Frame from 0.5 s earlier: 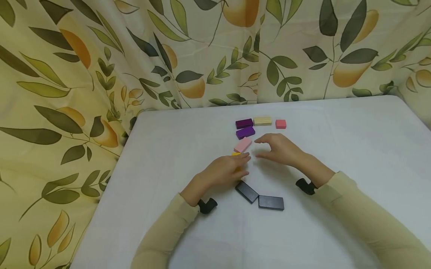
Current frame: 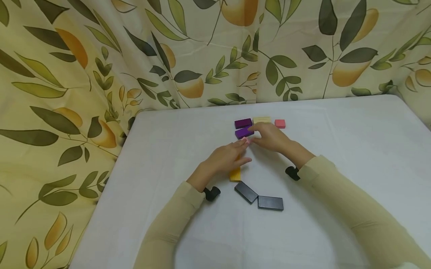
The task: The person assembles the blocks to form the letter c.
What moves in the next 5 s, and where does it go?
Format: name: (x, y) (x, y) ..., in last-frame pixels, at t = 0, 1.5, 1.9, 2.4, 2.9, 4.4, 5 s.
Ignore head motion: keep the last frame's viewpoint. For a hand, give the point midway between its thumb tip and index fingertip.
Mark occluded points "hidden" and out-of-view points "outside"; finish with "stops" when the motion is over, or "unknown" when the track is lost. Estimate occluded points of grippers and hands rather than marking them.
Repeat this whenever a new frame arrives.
bright purple block: (244, 133) (251, 132) (253, 132) (253, 133) (254, 135) stops
right hand: (257, 135) (260, 131) (264, 132) (263, 133) (265, 135) stops

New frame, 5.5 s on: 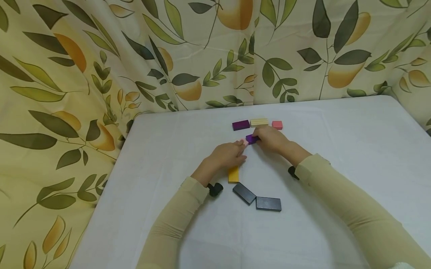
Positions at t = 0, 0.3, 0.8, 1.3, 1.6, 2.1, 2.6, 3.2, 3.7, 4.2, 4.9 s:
light wooden block: (259, 122) (259, 122) (259, 122) (256, 123) (255, 122) (254, 123) (254, 123) (258, 122) (264, 120) (276, 119) (297, 120)
small coral pink square block: (277, 125) (277, 125) (277, 125) hidden hidden hidden hidden hidden hidden (286, 128) (287, 127)
left hand: (254, 151) (254, 150) (253, 150) (257, 163) (265, 183) (279, 209) stops
right hand: (262, 140) (262, 140) (260, 134) (264, 124) (264, 122) (261, 120) (262, 123) (267, 121) (273, 119) (284, 118) (305, 120)

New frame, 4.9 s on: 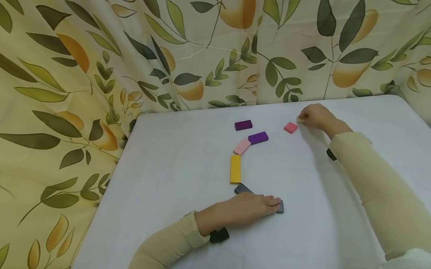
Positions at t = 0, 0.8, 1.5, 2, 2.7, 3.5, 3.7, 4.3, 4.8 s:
light wooden block: (300, 120) (308, 127) (306, 134) (301, 141) (297, 152) (293, 165) (293, 166) (291, 174) (291, 181)
right hand: (309, 120) (316, 127) (315, 136) (310, 142) (306, 154) (302, 167) (302, 168) (301, 176) (301, 184)

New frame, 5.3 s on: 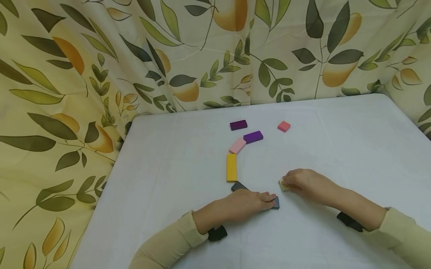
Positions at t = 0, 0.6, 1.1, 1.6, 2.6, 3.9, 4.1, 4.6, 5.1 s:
light wooden block: (284, 185) (285, 193) (284, 194) (283, 198) (283, 200) (285, 201) (285, 200) (286, 200) (291, 198)
right hand: (292, 187) (293, 194) (291, 195) (289, 199) (287, 203) (288, 203) (288, 203) (290, 199) (294, 181)

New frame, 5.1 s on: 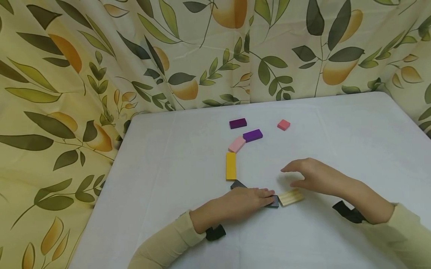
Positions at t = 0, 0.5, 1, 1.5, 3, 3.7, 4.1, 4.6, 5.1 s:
dark plum block: (238, 123) (238, 123) (238, 123) (238, 123) (238, 123) (236, 123) (234, 123) (243, 121) (253, 122)
left hand: (274, 201) (269, 183) (260, 164) (257, 155) (267, 141) unknown
right hand: (294, 180) (291, 165) (281, 147) (275, 137) (252, 120) (244, 122) (242, 125) (252, 123) (262, 125)

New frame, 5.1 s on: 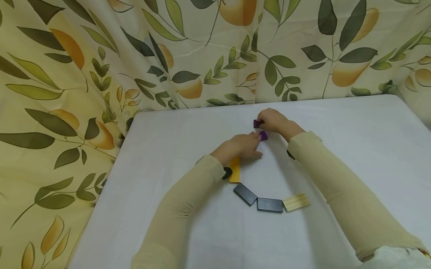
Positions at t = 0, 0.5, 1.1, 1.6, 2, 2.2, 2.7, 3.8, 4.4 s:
dark plum block: (259, 123) (265, 125) (268, 126) (272, 128) (272, 130) (272, 131) (273, 134) stops
right hand: (267, 126) (273, 127) (276, 128) (279, 130) (279, 131) (279, 133) (280, 135) stops

